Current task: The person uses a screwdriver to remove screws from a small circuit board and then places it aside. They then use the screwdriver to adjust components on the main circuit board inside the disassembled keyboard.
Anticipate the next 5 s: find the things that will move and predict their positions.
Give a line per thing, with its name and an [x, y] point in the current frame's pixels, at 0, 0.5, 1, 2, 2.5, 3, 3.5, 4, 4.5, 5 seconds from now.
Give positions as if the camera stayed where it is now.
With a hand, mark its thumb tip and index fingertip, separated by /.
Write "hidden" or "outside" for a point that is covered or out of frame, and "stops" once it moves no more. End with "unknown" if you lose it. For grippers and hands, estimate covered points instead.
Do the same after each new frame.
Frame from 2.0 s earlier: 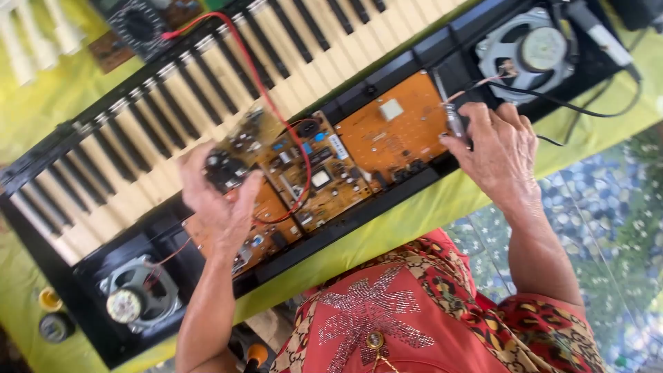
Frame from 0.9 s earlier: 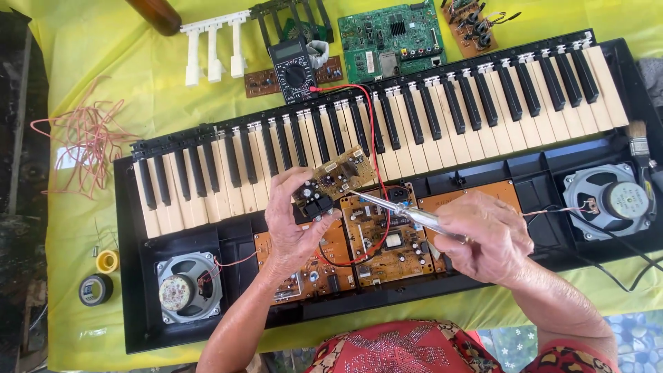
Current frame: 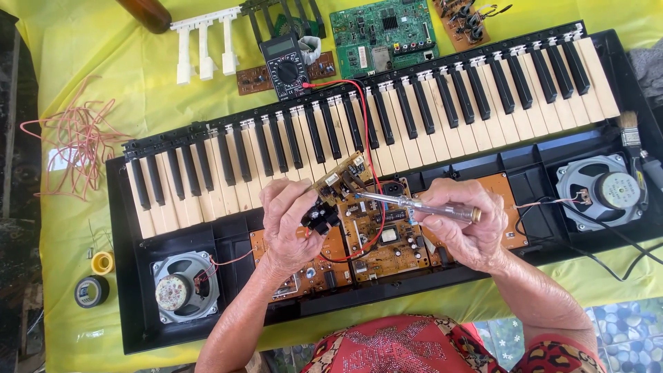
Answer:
small brown circuit board: [335, 190] [333, 189] [341, 192] [346, 195] [347, 198] [346, 197] [339, 186] [339, 186] [333, 178] [335, 180]
clear-handled screwdriver: [417, 204] [411, 230] [393, 231] [388, 214] [374, 200] [378, 201] [368, 200] [366, 200] [412, 217] [400, 209]
left hand: [336, 214]/[316, 194] [332, 219]/[309, 190] [344, 218]/[316, 193] [349, 221]/[322, 185] [354, 221]/[326, 187] [354, 219]/[330, 186] [345, 207]/[316, 186] [343, 208]/[316, 182] [327, 205]/[310, 170] [330, 206]/[312, 170]
right hand: [425, 217]/[427, 202] [431, 248]/[428, 240] [405, 261]/[407, 257] [393, 236]/[396, 235] [386, 227]/[380, 213] [390, 227]/[386, 214] [371, 224]/[366, 199] [379, 227]/[362, 207] [417, 231]/[410, 210] [405, 224]/[397, 206]

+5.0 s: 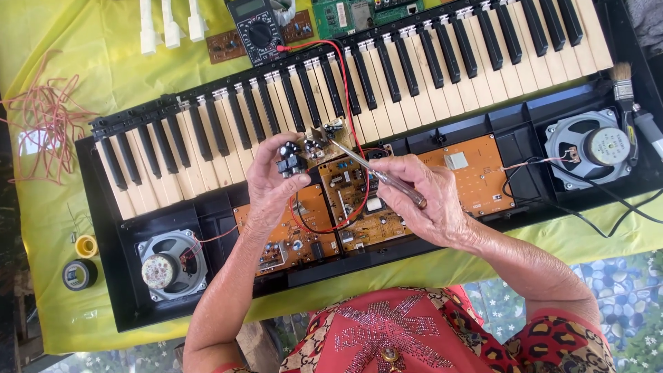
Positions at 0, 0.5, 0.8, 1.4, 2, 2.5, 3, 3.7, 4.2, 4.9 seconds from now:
small brown circuit board: [313, 148] [300, 141] [293, 139] [290, 135] [291, 139] [274, 122] [286, 126] [288, 128] [284, 128] [284, 123]
clear-handled screwdriver: [379, 174] [340, 156] [327, 150] [331, 153] [335, 149] [343, 127] [317, 148] [319, 168] [306, 176] [358, 117]
left hand: [309, 175]/[288, 138] [300, 168]/[274, 135] [297, 163]/[269, 133] [299, 160]/[265, 132] [297, 163]/[270, 132] [285, 145]/[251, 117] [296, 148]/[262, 117] [295, 153]/[261, 129] [292, 149]/[258, 137] [291, 143]/[261, 121]
right hand: [385, 189]/[377, 171] [354, 174]/[336, 155] [348, 173]/[330, 153] [337, 170]/[320, 146] [349, 168]/[331, 149] [356, 140]/[338, 125] [321, 162]/[315, 150] [325, 177]/[316, 168] [314, 189]/[310, 184] [365, 138]/[362, 133]

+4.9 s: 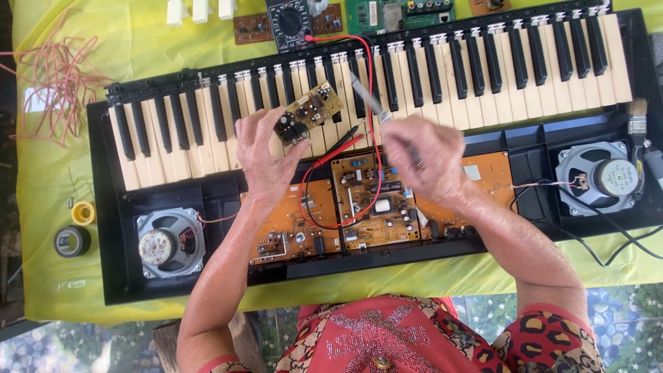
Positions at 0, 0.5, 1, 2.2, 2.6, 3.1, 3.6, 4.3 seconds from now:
small brown circuit board: [308, 113] outside outside [365, 6] [359, 1] outside outside outside
clear-handled screwdriver: [383, 116] [470, 45] [470, 53] outside outside outside outside outside
left hand: [312, 134]/[285, 108] [341, 17]/outside [369, 14]/outside [306, 140]/[291, 123] stops
right hand: [388, 138]/[385, 132] [469, 63]/[465, 59] [465, 70]/[465, 67] outside outside outside unknown

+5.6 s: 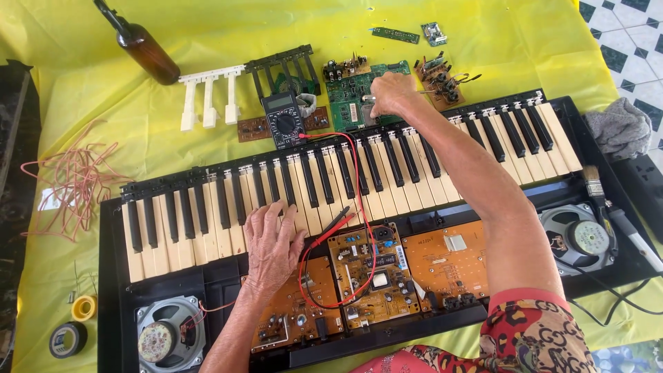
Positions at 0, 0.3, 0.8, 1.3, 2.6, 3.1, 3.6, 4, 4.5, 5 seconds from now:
clear-handled screwdriver: [394, 95] [398, 93] [397, 90] [391, 90] [308, 44] [339, 9] [332, 32] [333, 70] [304, 103] [297, 120]
black digital multimeter: [285, 120] [285, 120] [285, 120] [285, 120] [296, 63] [321, 38] [322, 48] [328, 83] [296, 109] [277, 122]
right hand: [372, 116]/[386, 104] [380, 103]/[384, 98] [384, 103]/[390, 100] [374, 99]/[381, 98] [288, 64]/[315, 23] [314, 32]/outside [316, 45]/[336, 1] [320, 85]/[332, 47] [285, 118]/[295, 77] [266, 135]/[277, 105]

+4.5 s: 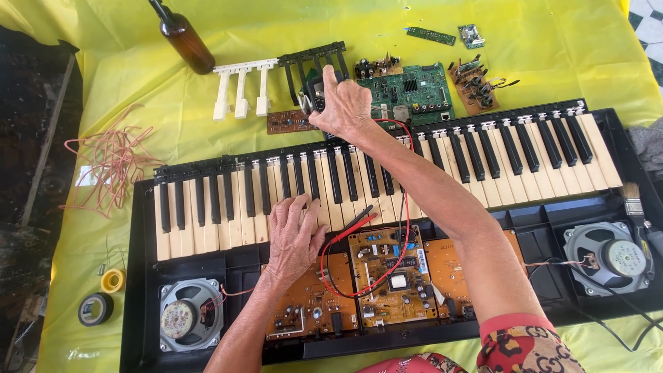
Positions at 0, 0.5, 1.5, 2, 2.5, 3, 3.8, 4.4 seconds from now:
clear-handled screwdriver: [337, 98] [328, 115] [401, 207] [428, 223] [451, 236] [450, 251] [449, 254] [460, 249]
black digital multimeter: [329, 104] [309, 116] [310, 130] stops
left hand: [326, 222]/[317, 202] [323, 224]/[314, 202] [314, 231]/[305, 215] [317, 231]/[306, 215] [313, 227]/[305, 215] stops
right hand: [316, 113]/[330, 72] [296, 128]/[310, 99] [388, 206]/[391, 203] unknown

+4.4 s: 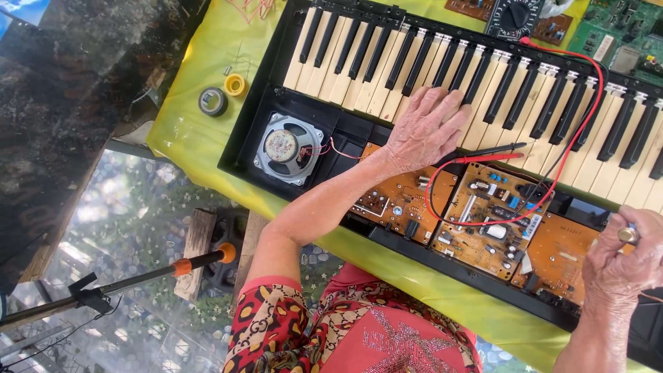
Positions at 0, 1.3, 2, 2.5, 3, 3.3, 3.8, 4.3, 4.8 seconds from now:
clear-handled screwdriver: [629, 234] [612, 230] [619, 231] [576, 164] [552, 172] [546, 171] [582, 178] [584, 170] [570, 187]
left hand: [461, 124]/[467, 108] [457, 121]/[465, 105] [458, 123]/[467, 106] [459, 121]/[467, 105] [472, 117]/[489, 101] [506, 152]/[513, 146] [494, 167]/[502, 168] [492, 167]/[502, 173] [502, 169]/[503, 172]
right hand: [623, 215]/[629, 211] [613, 199]/[612, 197] [600, 197]/[607, 196] [569, 159]/[613, 147] [540, 164]/[558, 155] [526, 168]/[552, 151] [562, 172]/[602, 162] [566, 164]/[609, 151] [537, 176]/[566, 167]

